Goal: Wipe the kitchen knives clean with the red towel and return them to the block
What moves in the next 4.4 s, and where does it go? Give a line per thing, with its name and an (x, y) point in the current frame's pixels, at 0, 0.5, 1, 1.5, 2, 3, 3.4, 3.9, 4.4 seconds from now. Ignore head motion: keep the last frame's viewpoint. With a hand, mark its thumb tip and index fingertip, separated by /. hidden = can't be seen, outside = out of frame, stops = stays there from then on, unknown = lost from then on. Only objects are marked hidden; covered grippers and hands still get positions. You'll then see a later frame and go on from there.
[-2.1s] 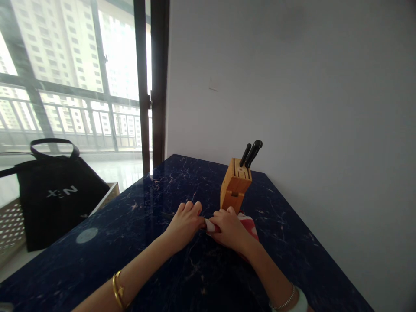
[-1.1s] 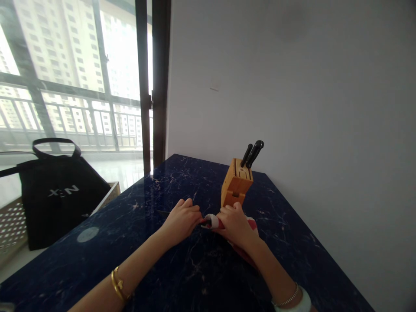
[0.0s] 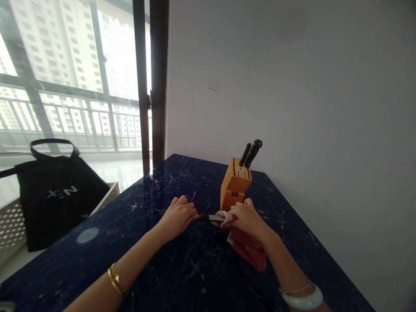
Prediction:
slim knife with black and silver handle: (205, 218) (203, 214) (195, 201) (208, 209) (214, 198) (277, 156) (253, 143) (235, 161) (235, 164)
left hand: (200, 215)/(194, 221) (197, 211)/(192, 216) (190, 202)/(186, 207) (200, 208)/(199, 211) (196, 206)/(201, 194) (192, 224)/(200, 227) (196, 229)/(203, 231) (198, 232)/(206, 235) (198, 232)/(207, 236)
right hand: (221, 225)/(231, 223) (234, 226)/(236, 219) (229, 207)/(228, 196) (227, 206)/(224, 200) (237, 199)/(235, 197) (299, 152)/(295, 149) (259, 136)/(258, 128) (233, 160)/(234, 156) (229, 165)/(233, 159)

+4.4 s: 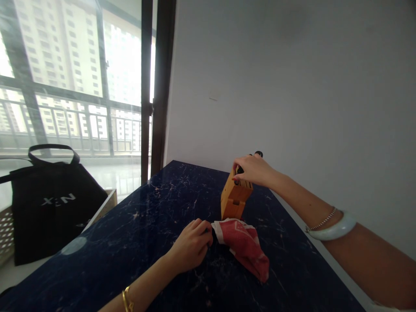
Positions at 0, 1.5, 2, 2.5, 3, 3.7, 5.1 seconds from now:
small black-handled knife: hidden (253, 157) (279, 162) (210, 216) (198, 210) (210, 218) (221, 229)
red and white towel: (244, 245) (244, 245) (244, 245) (244, 245) (256, 241) (243, 239) (241, 240)
left hand: (203, 242)/(212, 246) (204, 242)/(213, 247) (211, 240)/(225, 236) (216, 227)/(223, 227) (205, 216)/(209, 220) (212, 228)/(212, 239) (220, 242)/(222, 251)
right hand: (233, 176)/(236, 170) (253, 150)/(248, 149) (308, 175)/(309, 169) (226, 229)/(226, 229) (223, 227)/(221, 223) (232, 225)/(228, 236) (227, 227)/(224, 223)

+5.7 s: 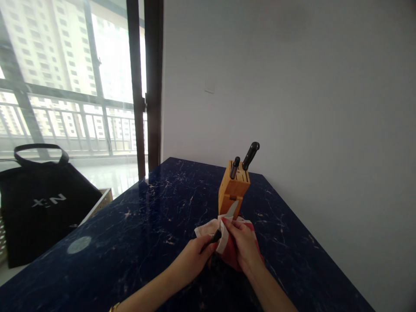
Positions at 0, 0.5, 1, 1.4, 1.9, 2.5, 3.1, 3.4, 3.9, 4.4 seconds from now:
small black-handled knife: (221, 229) (222, 219) (219, 217) (220, 219) (218, 220) (220, 225) (218, 229) (214, 221) (212, 218) (216, 225)
red and white towel: (231, 241) (235, 242) (233, 239) (233, 242) (231, 242) (232, 240) (236, 236) (238, 235) (235, 235) (229, 242)
left hand: (216, 244)/(219, 252) (213, 235)/(220, 235) (210, 230)/(217, 227) (212, 234)/(219, 224) (210, 233)/(220, 222) (213, 238)/(217, 241) (213, 240)/(214, 250) (210, 232)/(210, 242) (206, 228)/(204, 236) (208, 230)/(208, 241)
right hand: (223, 220)/(219, 221) (221, 218)/(218, 220) (218, 216)/(214, 216) (223, 217)/(219, 216) (217, 222)/(216, 221) (227, 215)/(224, 216) (240, 210)/(239, 211) (250, 209)/(250, 209) (240, 211)/(239, 213) (224, 219)/(222, 218)

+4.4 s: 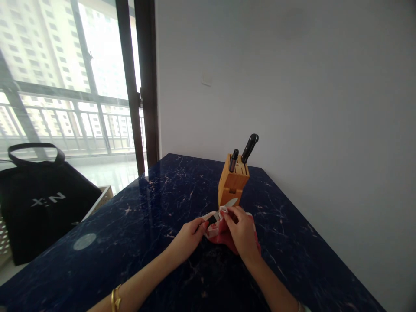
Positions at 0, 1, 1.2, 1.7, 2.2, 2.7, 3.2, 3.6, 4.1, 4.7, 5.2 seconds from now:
red and white towel: (228, 233) (228, 232) (228, 232) (231, 232) (231, 231) (237, 229) (227, 228) (223, 228) (228, 231) stops
left hand: (208, 222)/(208, 233) (206, 222)/(208, 233) (206, 222)/(207, 232) (208, 225)/(211, 234) (209, 225)/(212, 234) (208, 224)/(208, 237) (206, 220)/(205, 232) (205, 220)/(206, 231) (209, 225)/(213, 228) (214, 223)/(219, 226) (211, 229)/(216, 230)
right hand: (223, 212)/(221, 211) (219, 215)/(216, 216) (219, 214)/(216, 216) (235, 206)/(233, 206) (239, 204)/(238, 204) (250, 199)/(248, 198) (235, 206)/(236, 211) (232, 208)/(231, 208) (219, 215)/(220, 214) (221, 213)/(220, 217) (219, 214)/(218, 218)

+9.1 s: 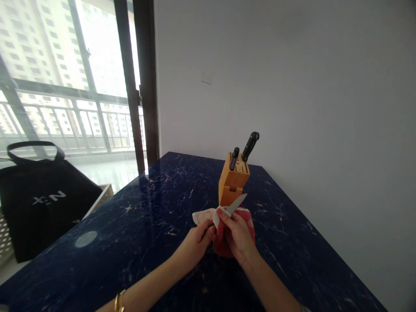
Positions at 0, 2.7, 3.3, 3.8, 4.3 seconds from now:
small black-handled knife: (224, 216) (224, 215) (220, 210) stops
left hand: (215, 227)/(219, 231) (212, 232)/(214, 225) (209, 229)/(210, 225) (206, 226)/(209, 224) (207, 231)/(210, 222)
right hand: (221, 211)/(219, 214) (224, 210)/(222, 213) (222, 211)/(220, 214) (213, 219)/(212, 220) (212, 221)/(215, 221)

